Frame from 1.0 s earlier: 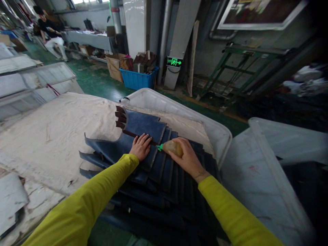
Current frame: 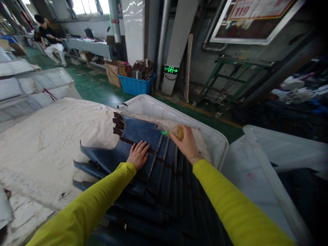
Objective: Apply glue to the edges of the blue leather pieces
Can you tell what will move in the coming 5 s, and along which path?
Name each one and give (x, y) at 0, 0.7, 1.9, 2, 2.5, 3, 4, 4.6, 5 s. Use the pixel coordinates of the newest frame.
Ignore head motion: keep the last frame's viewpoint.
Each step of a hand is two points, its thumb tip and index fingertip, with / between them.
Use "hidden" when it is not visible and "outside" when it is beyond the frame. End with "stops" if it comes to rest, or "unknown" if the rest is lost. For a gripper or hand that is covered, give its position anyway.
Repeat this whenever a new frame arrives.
amber glue bottle with green nozzle: (175, 133) (187, 135) (182, 156) (183, 153) (182, 160) (179, 177) (179, 182) (180, 169) (180, 167)
right hand: (172, 135)/(177, 126) (187, 132)/(191, 127) (183, 152)/(184, 146) (184, 152)/(185, 145) (182, 160)/(183, 151) (180, 174)/(180, 164) (179, 183)/(179, 170) (180, 174)/(181, 162) (180, 170)/(181, 158)

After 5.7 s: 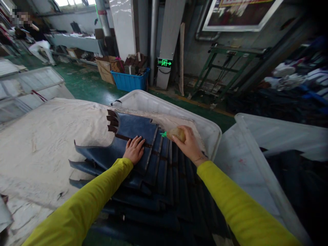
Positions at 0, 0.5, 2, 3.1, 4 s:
amber glue bottle with green nozzle: (176, 135) (178, 137) (183, 151) (185, 173) (187, 184)
right hand: (174, 137)/(177, 128) (178, 134)/(180, 129) (183, 147)/(185, 140) (187, 168)/(186, 160) (188, 184)/(186, 172)

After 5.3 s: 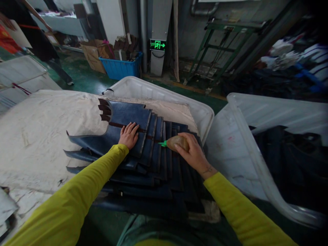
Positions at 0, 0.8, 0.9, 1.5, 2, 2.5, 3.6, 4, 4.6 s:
amber glue bottle with green nozzle: (176, 143) (176, 132) (175, 129) (175, 114) (180, 120) (180, 125) (184, 142) (185, 149) (186, 161)
right hand: (177, 146)/(178, 136) (175, 134)/(178, 125) (175, 131)/(178, 123) (173, 115)/(177, 106) (179, 120)/(183, 110) (178, 125)/(181, 116) (184, 138)/(185, 132) (187, 144)/(187, 139) (190, 156)/(188, 150)

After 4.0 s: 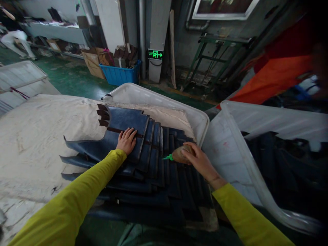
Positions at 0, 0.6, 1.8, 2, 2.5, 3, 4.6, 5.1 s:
amber glue bottle with green nozzle: (181, 154) (183, 166) (180, 163) (180, 157) (180, 154) (178, 146) (220, 161) (218, 162)
right hand: (183, 150)/(183, 145) (186, 161)/(184, 155) (183, 164)/(183, 154) (182, 159)/(183, 149) (182, 156)/(183, 147) (179, 148)/(180, 139) (231, 160)/(226, 157) (229, 162)/(224, 157)

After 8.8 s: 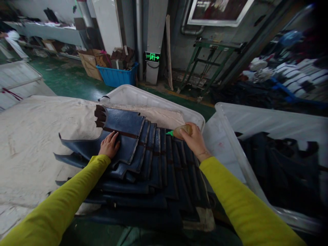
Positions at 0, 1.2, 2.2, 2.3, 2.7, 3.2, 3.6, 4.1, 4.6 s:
amber glue bottle with green nozzle: (182, 132) (184, 153) (187, 174) (187, 178) (187, 180) (185, 172) (184, 160) (183, 155) (179, 148)
right hand: (181, 131)/(185, 124) (185, 151)/(185, 145) (189, 174)/(189, 164) (190, 176)/(189, 165) (190, 181)/(189, 168) (187, 173)/(187, 161) (186, 161)/(188, 152) (183, 157)/(186, 148) (179, 150)/(181, 141)

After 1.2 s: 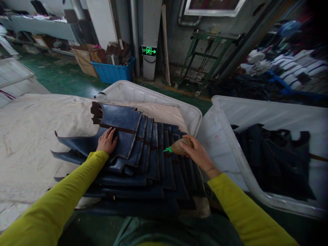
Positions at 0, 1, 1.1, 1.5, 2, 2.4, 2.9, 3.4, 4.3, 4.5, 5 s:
amber glue bottle with green nozzle: (180, 146) (183, 166) (184, 169) (183, 171) (182, 164) (181, 152) (179, 148) (175, 141) (197, 120) (181, 134) (178, 135)
right hand: (181, 143)/(182, 138) (186, 166)/(185, 156) (186, 167)/(185, 157) (186, 172)/(185, 160) (184, 165)/(184, 154) (182, 153)/(184, 144) (180, 150)/(182, 141) (176, 143)/(178, 134) (201, 117)/(200, 111) (182, 133)/(183, 124) (177, 136)/(180, 127)

